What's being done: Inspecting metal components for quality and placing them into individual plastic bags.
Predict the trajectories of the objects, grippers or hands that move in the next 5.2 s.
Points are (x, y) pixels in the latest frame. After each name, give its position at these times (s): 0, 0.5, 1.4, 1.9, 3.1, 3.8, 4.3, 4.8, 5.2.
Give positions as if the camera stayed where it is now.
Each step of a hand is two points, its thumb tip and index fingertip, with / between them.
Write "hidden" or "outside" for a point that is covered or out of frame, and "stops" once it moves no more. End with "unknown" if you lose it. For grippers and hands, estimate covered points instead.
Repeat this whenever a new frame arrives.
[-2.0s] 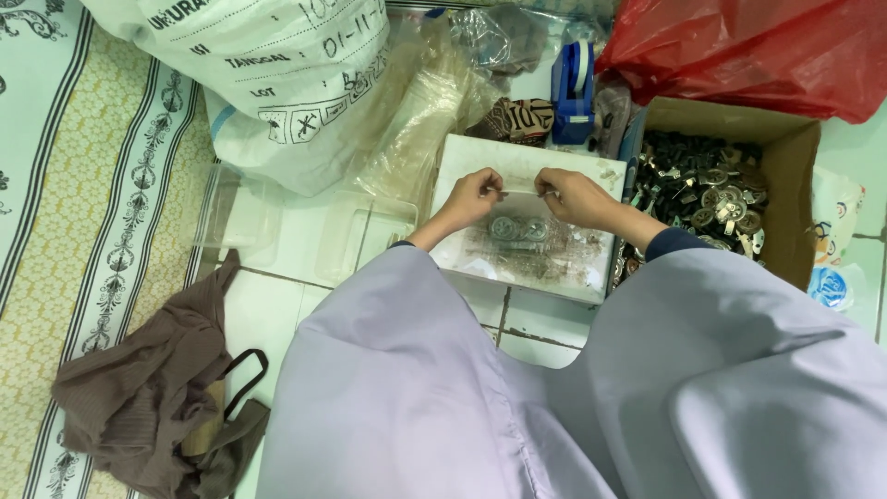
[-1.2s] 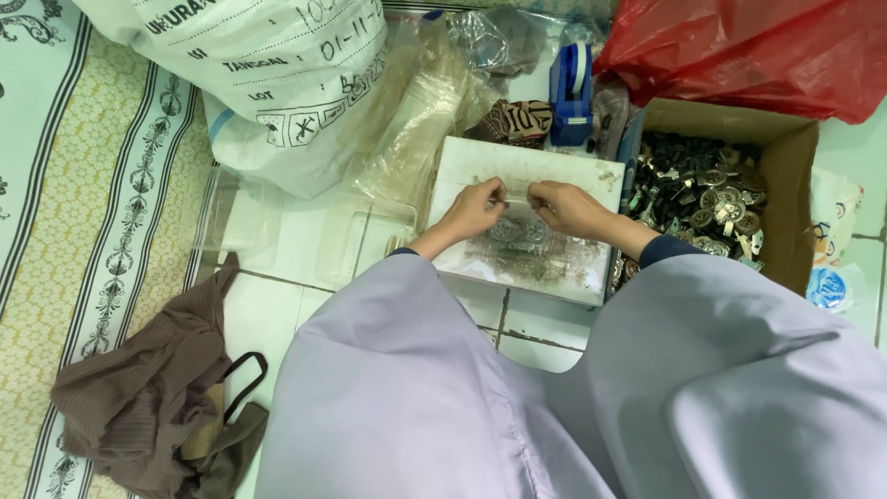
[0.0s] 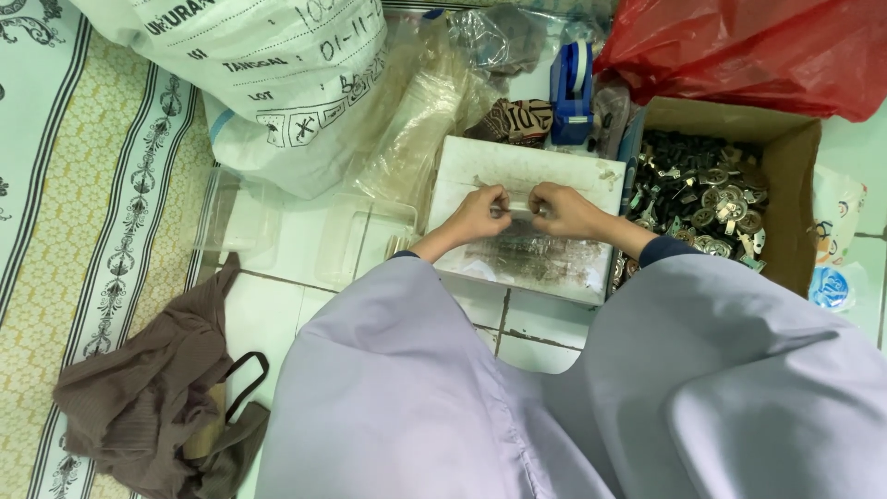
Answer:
small clear bag of metal components: (518, 222) (519, 218) (519, 217) (519, 213) (514, 191) (512, 195) (514, 192) stops
left hand: (507, 216)/(505, 208) (504, 209)/(505, 193) (509, 218)/(506, 211) (505, 217)/(508, 195) (510, 172)/(513, 185) (503, 177)/(508, 181) (509, 173)/(510, 179) (503, 168)/(503, 180) (506, 175)/(511, 177)
right hand: (536, 220)/(535, 211) (535, 212)/(535, 199) (543, 211)/(535, 206) (538, 212)/(533, 194) (537, 174)/(530, 160) (542, 181)/(524, 178) (538, 187)/(533, 182) (536, 176)/(531, 172) (536, 169)/(534, 165)

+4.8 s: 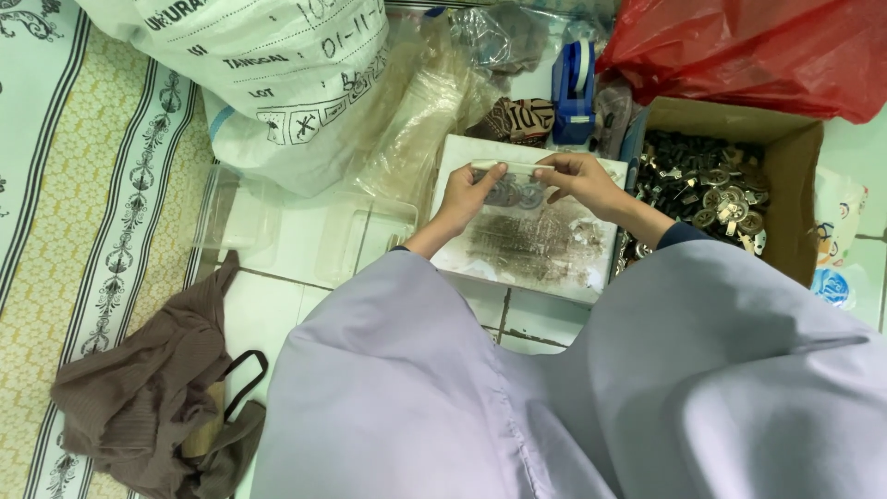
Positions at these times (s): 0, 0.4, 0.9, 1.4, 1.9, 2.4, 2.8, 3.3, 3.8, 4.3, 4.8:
small clear bag of metal components: (513, 186) (515, 185) (512, 180) (512, 184) (510, 194) stops
left hand: (504, 165)/(503, 177) (506, 173)/(511, 174) (503, 160)/(501, 164) (508, 166)/(504, 167) (503, 174)/(500, 180) (511, 189)/(513, 191) (515, 186)/(519, 187) (515, 181)/(517, 182) (512, 178)/(513, 180) (507, 180)/(510, 180) (507, 183)/(509, 184)
right hand: (537, 173)/(531, 170) (537, 167)/(534, 163) (535, 150)/(529, 155) (547, 139)/(540, 151) (577, 138)/(583, 131) (576, 133)/(576, 135) (583, 122)/(580, 132) (582, 121)/(602, 133) (573, 137)/(591, 147) (568, 150)/(583, 153) (568, 151)/(584, 154)

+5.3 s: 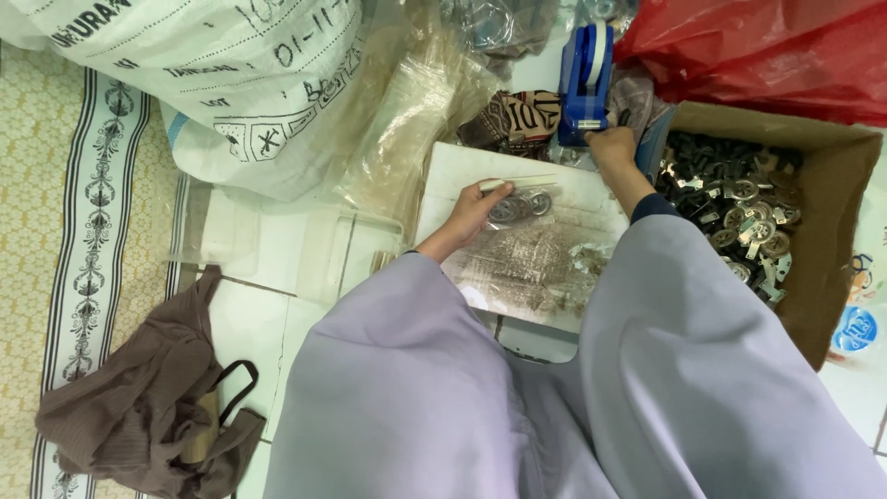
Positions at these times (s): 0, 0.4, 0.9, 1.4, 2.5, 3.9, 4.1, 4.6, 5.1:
small clear bag of metal components: (518, 202) (519, 199) (527, 193) (536, 216) (541, 214) (536, 216) (530, 218) (451, 227) (360, 254)
left hand: (515, 187)/(517, 184) (516, 182)/(516, 179) (520, 170)/(524, 171) (539, 194)/(540, 201) (532, 199)/(537, 207) (542, 215)/(541, 186) (528, 222)/(526, 202) (448, 232)/(448, 207) (353, 273)/(357, 260)
right hand: (587, 135)/(594, 139) (580, 144)/(580, 141) (561, 164)/(561, 151) (548, 201)/(549, 188) (548, 211)/(570, 151) (553, 212)/(544, 193) (553, 208)/(547, 201) (471, 220)/(467, 214) (375, 246)/(367, 240)

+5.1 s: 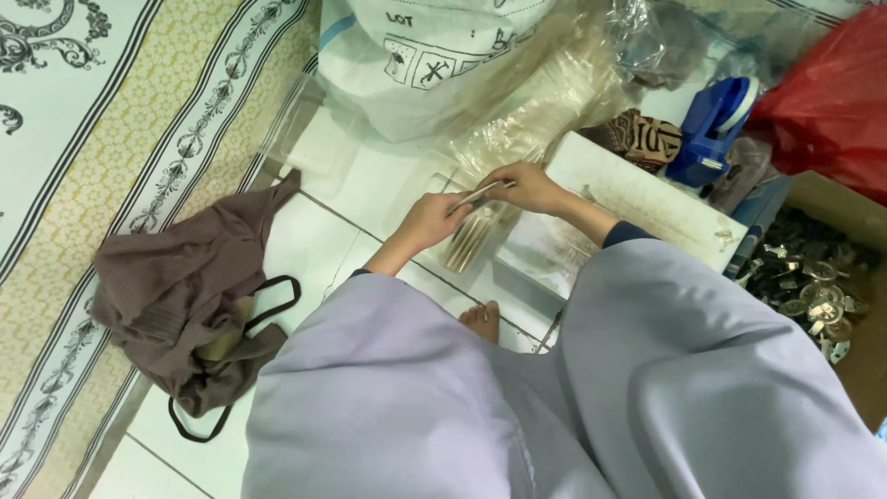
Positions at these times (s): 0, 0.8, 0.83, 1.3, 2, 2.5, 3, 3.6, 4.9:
small clear bag of metal components: (478, 197) (454, 221) (454, 221) (455, 224) (458, 225) (459, 224) stops
brown patterned batik cloth: (639, 139) (639, 139) (639, 139) (639, 139) (639, 139) (639, 139) (639, 139) (638, 142) (654, 192)
left hand: (469, 209)/(470, 202) (467, 232)/(445, 233) (469, 237)/(445, 229) (478, 267)/(452, 214) (475, 263)/(452, 219) (473, 261)/(449, 221) (475, 269)/(451, 213) (624, 184)/(620, 155) (680, 185)/(683, 180)
right hand: (488, 197)/(480, 190) (481, 209)/(460, 202) (482, 210)/(460, 202) (481, 210)/(464, 201) (486, 204)/(471, 188) (484, 208)/(467, 198) (491, 202)/(471, 186) (647, 161)/(653, 153) (697, 197)/(699, 194)

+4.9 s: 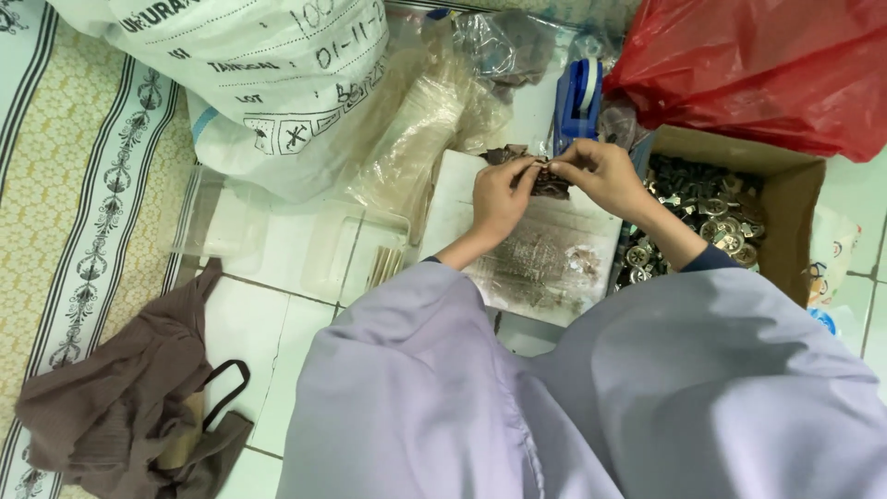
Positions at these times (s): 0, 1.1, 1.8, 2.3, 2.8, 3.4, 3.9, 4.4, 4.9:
brown patterned batik cloth: (538, 173) (559, 230) (564, 230) (567, 216) (554, 225) (561, 223) (581, 235) (583, 230) (574, 208)
left hand: (535, 165)/(538, 159) (576, 242)/(584, 247) (574, 265)/(565, 259) (570, 187)/(592, 213) (544, 201)/(553, 203) (565, 223)/(570, 204) (574, 212)/(577, 245) (564, 204)/(576, 224) (569, 202)/(580, 211)
right hand: (558, 170)/(559, 166) (612, 232)/(597, 241) (590, 237)/(610, 257) (598, 227)/(594, 222) (701, 165)/(616, 161) (724, 163)/(609, 164) (724, 169)/(599, 168) (758, 154)/(620, 145) (747, 147)/(625, 143)

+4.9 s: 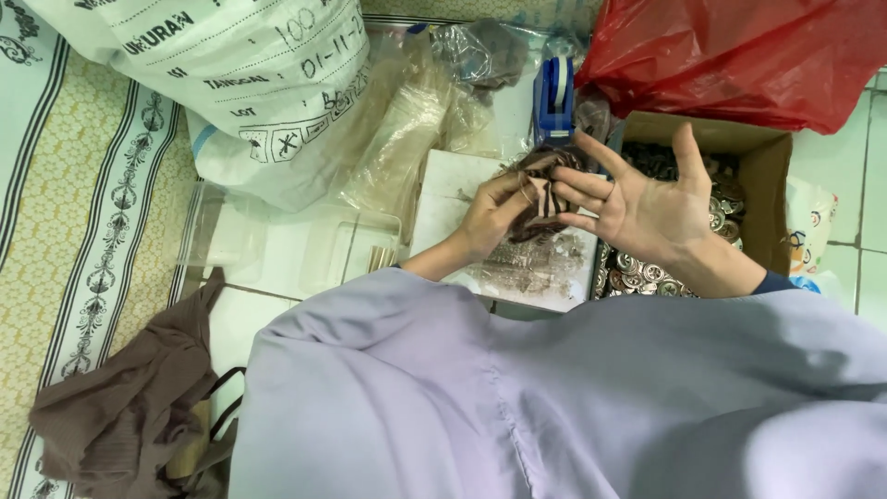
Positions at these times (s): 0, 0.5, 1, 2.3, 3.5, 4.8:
brown patterned batik cloth: (541, 197) (534, 202) (541, 212) (541, 199) (540, 202) (548, 221)
left hand: (535, 191)/(547, 199) (535, 183)/(547, 195) (549, 202)/(556, 198) (538, 173)/(545, 201) (521, 172)/(542, 180) (553, 196)/(560, 212)
right hand: (683, 125)/(576, 131) (659, 142)/(555, 158) (679, 143)/(567, 155) (625, 161)/(538, 195) (573, 189)/(571, 174) (649, 130)/(568, 129)

